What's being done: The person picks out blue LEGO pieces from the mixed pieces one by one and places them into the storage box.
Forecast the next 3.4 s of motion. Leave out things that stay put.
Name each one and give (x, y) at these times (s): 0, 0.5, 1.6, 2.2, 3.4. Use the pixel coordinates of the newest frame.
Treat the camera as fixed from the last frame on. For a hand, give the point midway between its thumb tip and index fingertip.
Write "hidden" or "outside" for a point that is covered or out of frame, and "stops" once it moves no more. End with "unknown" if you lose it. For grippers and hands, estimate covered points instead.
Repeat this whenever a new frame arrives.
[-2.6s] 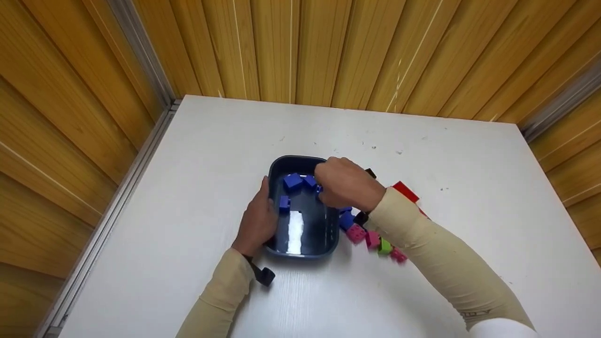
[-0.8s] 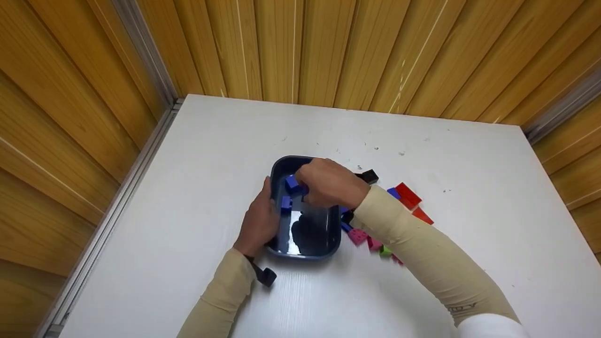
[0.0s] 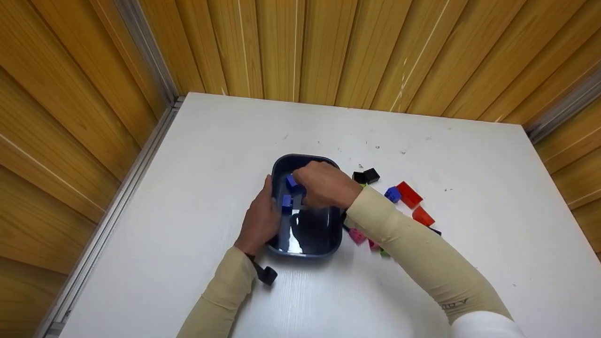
blue square LEGO brick: (301, 192) (301, 193) (298, 198) (299, 200) (305, 205)
right hand: (306, 200) (305, 200) (307, 204) (308, 205) (391, 193)

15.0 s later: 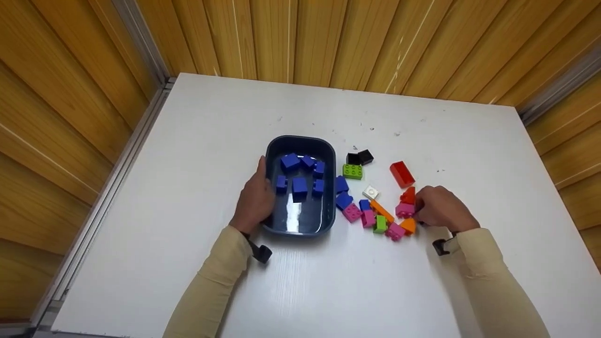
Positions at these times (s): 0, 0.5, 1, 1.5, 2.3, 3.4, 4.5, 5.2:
dark blue LEGO brick: (419, 212) (421, 210) (425, 199) (409, 190) (374, 181) (351, 175) (326, 182) (317, 187)
right hand: (418, 220) (419, 220) (424, 207) (408, 201) (374, 193) (358, 189) (333, 193) (319, 195)

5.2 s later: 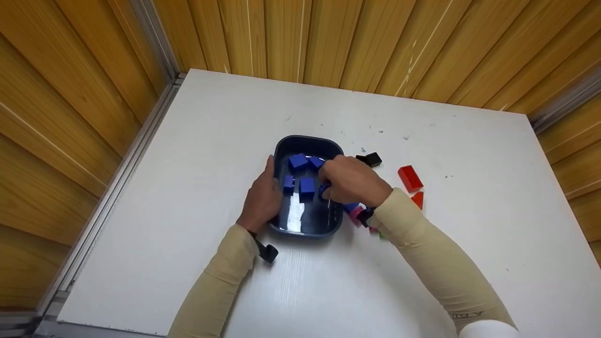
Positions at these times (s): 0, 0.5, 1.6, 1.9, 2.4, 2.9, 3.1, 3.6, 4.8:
dark blue LEGO brick: (325, 188) (316, 189) (297, 190) (292, 192) (289, 195) hidden hidden hidden (289, 201)
right hand: (327, 196) (324, 198) (307, 196) (305, 197) (300, 200) (298, 201) (297, 200) (297, 196) (374, 212)

